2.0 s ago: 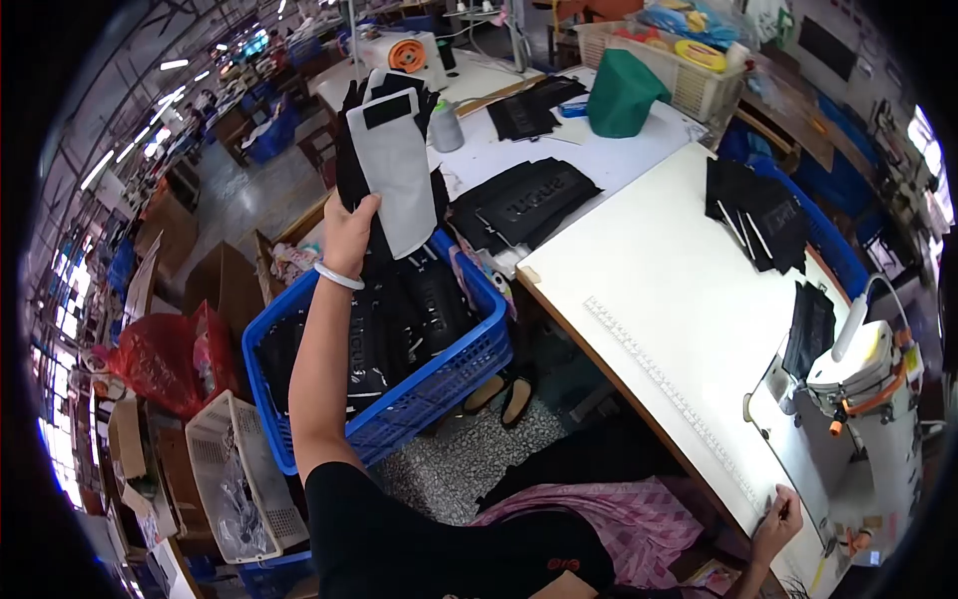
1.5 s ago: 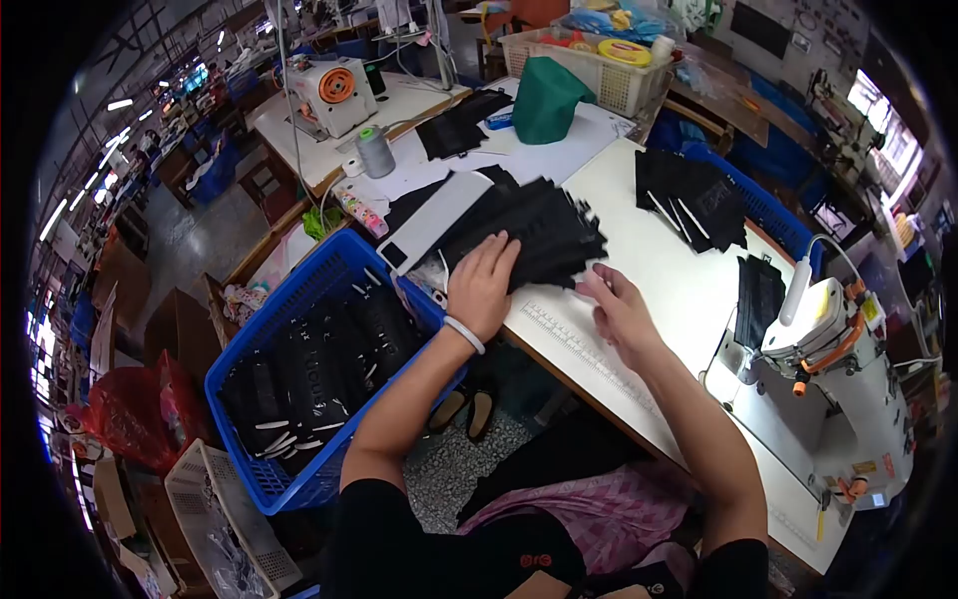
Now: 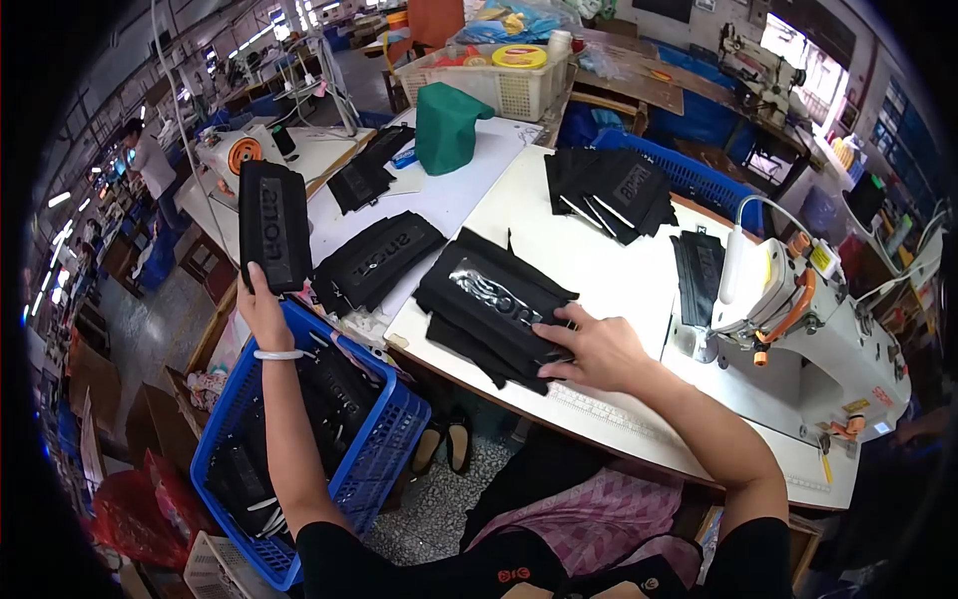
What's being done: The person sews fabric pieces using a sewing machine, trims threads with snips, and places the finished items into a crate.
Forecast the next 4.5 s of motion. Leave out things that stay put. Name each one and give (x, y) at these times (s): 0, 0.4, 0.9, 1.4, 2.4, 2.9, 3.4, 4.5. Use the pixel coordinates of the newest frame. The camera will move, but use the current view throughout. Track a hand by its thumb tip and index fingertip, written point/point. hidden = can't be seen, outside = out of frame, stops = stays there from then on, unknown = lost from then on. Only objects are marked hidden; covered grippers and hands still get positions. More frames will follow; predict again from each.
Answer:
black logo fabric panel with grey lining: (275, 225) (285, 263) (313, 270) (581, 341) (688, 450) (684, 446) (684, 450) (645, 514)
stack of black fabric panels: (494, 307) (451, 268) (407, 241) (461, 269) stops
left hand: (249, 261)/(260, 252) (250, 310)/(263, 291) (273, 323)/(287, 302) (538, 388)/(547, 358) (686, 415)/(686, 410) (678, 414)/(683, 398) (684, 415)/(687, 401) (634, 488)/(642, 460)
right hand: (544, 377)/(542, 329) (435, 350)/(445, 304) (422, 315)/(415, 285) (610, 351)/(608, 345) (730, 511)/(763, 479) (731, 511)/(761, 479) (773, 506)/(796, 485) (668, 505)/(684, 481)

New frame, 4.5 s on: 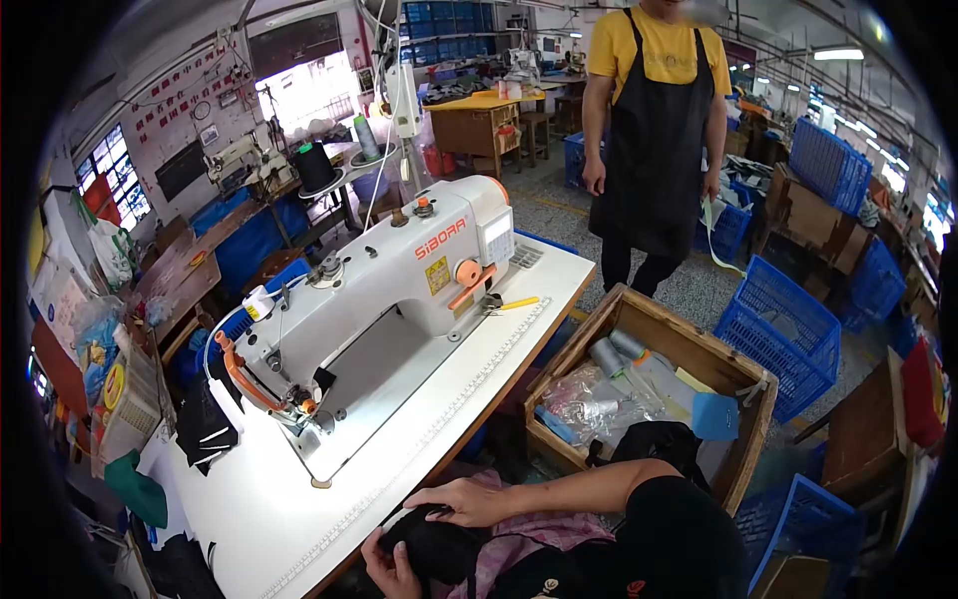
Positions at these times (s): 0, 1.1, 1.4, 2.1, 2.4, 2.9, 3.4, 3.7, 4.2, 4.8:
black logo fabric panel with grey lining: (431, 542) (439, 554) (440, 555) (439, 555) (425, 554) (430, 552) (383, 525) (359, 497) (351, 490) (342, 482)
pink-handled thread snips: hidden hidden hidden hidden hidden hidden hidden (358, 464) (363, 455) (351, 445)
left hand: (401, 544)/(377, 529) (408, 549)/(405, 547) (402, 546)/(398, 546) (410, 559)/(403, 555) (401, 561)/(397, 549) (409, 556)/(404, 554) (365, 515)/(350, 516) (322, 463)/(310, 465) (350, 481)/(333, 453) (338, 469)/(321, 440)
right hand: (429, 521)/(406, 503) (434, 525)/(432, 518) (438, 531)/(439, 520) (434, 541)/(431, 536) (439, 529)/(424, 532) (428, 533)/(427, 527) (365, 495)/(360, 483) (358, 471)/(337, 458) (352, 445)/(345, 443) (345, 433)/(336, 435)

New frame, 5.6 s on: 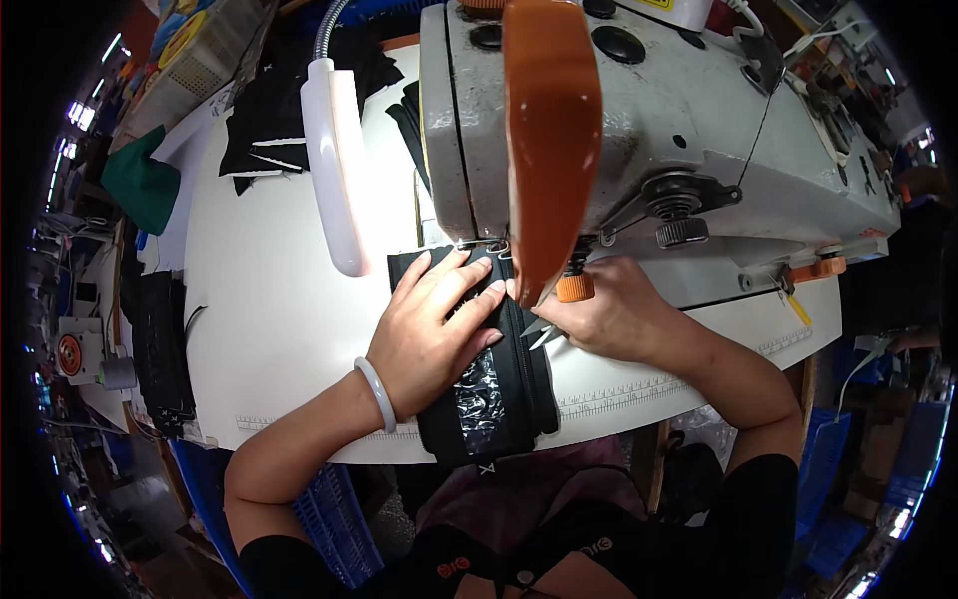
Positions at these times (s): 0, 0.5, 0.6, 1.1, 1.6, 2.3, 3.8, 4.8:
black logo fabric panel with grey lining: (474, 353) (476, 322) (474, 321) (471, 306) (471, 306) (471, 306) (459, 313) (455, 256)
black logo fabric panel: (410, 130) (410, 130) (410, 130) (464, 90) (453, 84) (457, 76) (274, 102) (274, 102)
pink-handled thread snips: (545, 331) hidden hidden hidden hidden hidden (554, 367) (557, 344)
left hand: (489, 335)/(498, 293) (482, 291)/(478, 267) (480, 292)/(476, 268) (454, 119)/(445, 123) (409, 98)/(405, 85) (427, 97)/(428, 93) (489, 379)/(502, 320) (483, 328)/(480, 287)
right hand: (547, 304)/(533, 294) (543, 299)/(545, 262) (556, 288)/(562, 253) (574, 220)/(577, 199) (578, 226)/(580, 206) (578, 225)/(580, 206) (559, 346)/(541, 342) (541, 329)/(532, 312)

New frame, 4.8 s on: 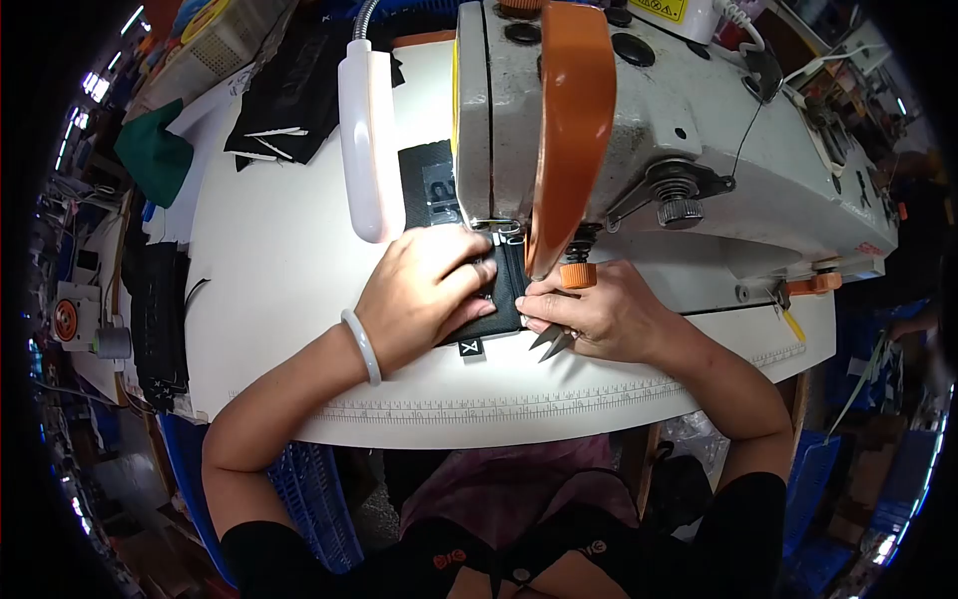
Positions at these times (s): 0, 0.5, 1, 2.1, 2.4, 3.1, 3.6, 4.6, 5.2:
black logo fabric panel with grey lining: (461, 247) (451, 231) (429, 175) (431, 199) (421, 210) (417, 295) (410, 282) (399, 272) (395, 275)
pink-handled thread snips: (555, 338) (552, 337) (542, 299) (542, 302) (542, 299) (543, 314) (553, 303) (605, 260) (605, 260)
yellow-handled awl: (792, 323) (792, 323) (792, 323) (792, 323) (792, 323) (792, 323) (792, 323) (782, 326) (559, 314)
left hand: (485, 317)/(484, 276) (478, 326)/(488, 315) (463, 261)/(466, 252) (492, 198)/(477, 185) (486, 212)/(465, 193) (477, 264)/(431, 256) (454, 268)/(439, 235) (487, 302)/(492, 283) (493, 303)/(497, 283)
right hand: (541, 323)/(533, 305) (550, 309)/(530, 295) (559, 302)/(555, 273) (553, 293)/(548, 273) (556, 297)/(555, 275) (546, 288)/(519, 282) (558, 288)/(539, 266) (783, 331)/(786, 327) (575, 322)/(568, 312)

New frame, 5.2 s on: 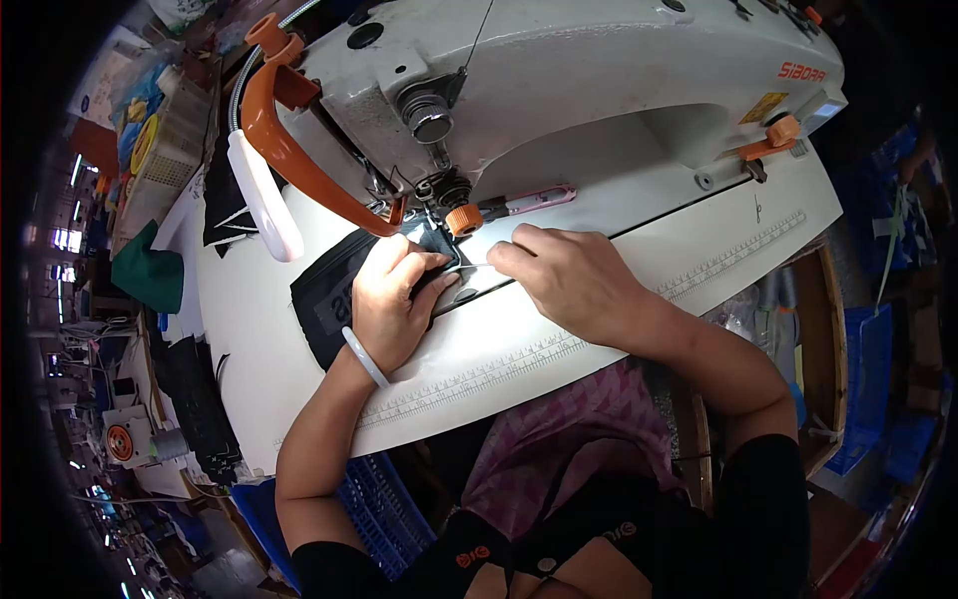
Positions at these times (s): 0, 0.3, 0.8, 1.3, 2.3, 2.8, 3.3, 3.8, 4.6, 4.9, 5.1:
pink-handled thread snips: (530, 202) (530, 202) (530, 202) (530, 202) (530, 202) (530, 202) (530, 202) (516, 195) (493, 291) (489, 270) (492, 279)
yellow-handled awl: (491, 265) (486, 265) (471, 268) (461, 257) (596, 250) (757, 177) (749, 169) (764, 187) stops
left hand: (447, 281)/(440, 262) (448, 281)/(441, 262) (440, 267)/(430, 256) (441, 265)/(425, 258) (449, 283)/(464, 266) (440, 301)/(451, 280) (434, 309)/(441, 289) (425, 315)/(434, 292) (430, 308)/(431, 290) (436, 304)/(437, 292) (444, 309)/(442, 294)
right hand: (522, 268)/(511, 262) (525, 276)/(513, 265) (486, 268)/(488, 265) (474, 260)/(483, 256) (606, 261)/(597, 250) (760, 182)/(759, 174) (752, 185)/(748, 173) (520, 219)/(503, 193) (491, 264)/(476, 263) (497, 240)/(489, 239) (497, 254)/(487, 254)

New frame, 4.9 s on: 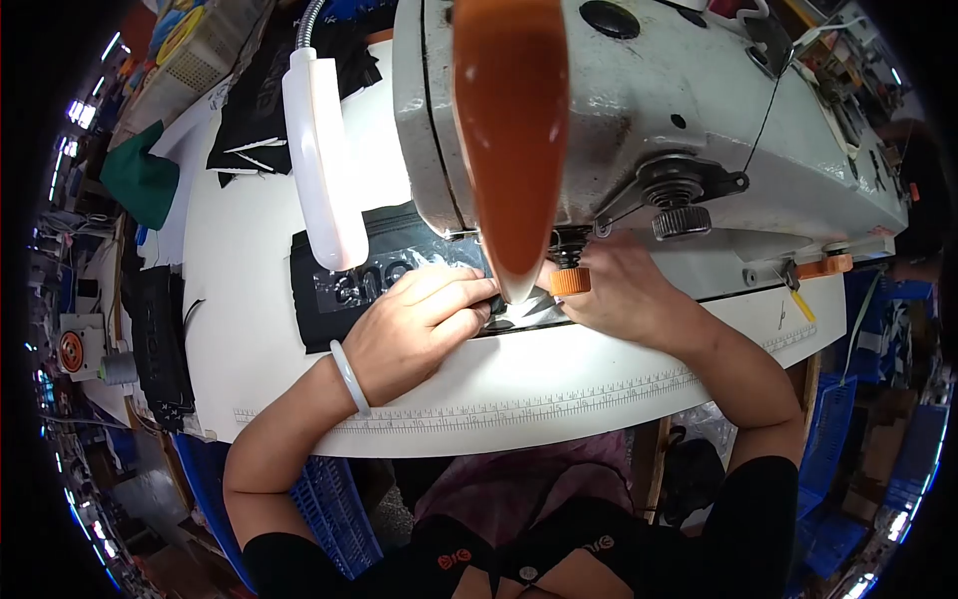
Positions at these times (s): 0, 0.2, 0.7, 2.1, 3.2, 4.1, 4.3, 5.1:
black logo fabric panel with grey lining: (392, 279) (392, 284) (387, 259) (373, 232) (464, 352) (449, 325) (452, 338) (445, 330)
pink-handled thread snips: (537, 310) (537, 320) (539, 308) (544, 288) (542, 321) hidden hidden (562, 469)
left hand: (469, 329)/(475, 316) (475, 336)/(479, 320) (461, 307)/(470, 289) (441, 272)/(460, 249) (481, 330)/(490, 284) (467, 306)/(469, 270) (441, 318)/(446, 297) (496, 416)/(503, 353)
right hand: (555, 280)/(545, 275) (549, 293)/(537, 290) (561, 281)/(551, 271) (559, 276)/(539, 257) (549, 297)/(538, 288) (560, 264)/(538, 240) (571, 257)/(551, 231) (553, 434)/(535, 424)

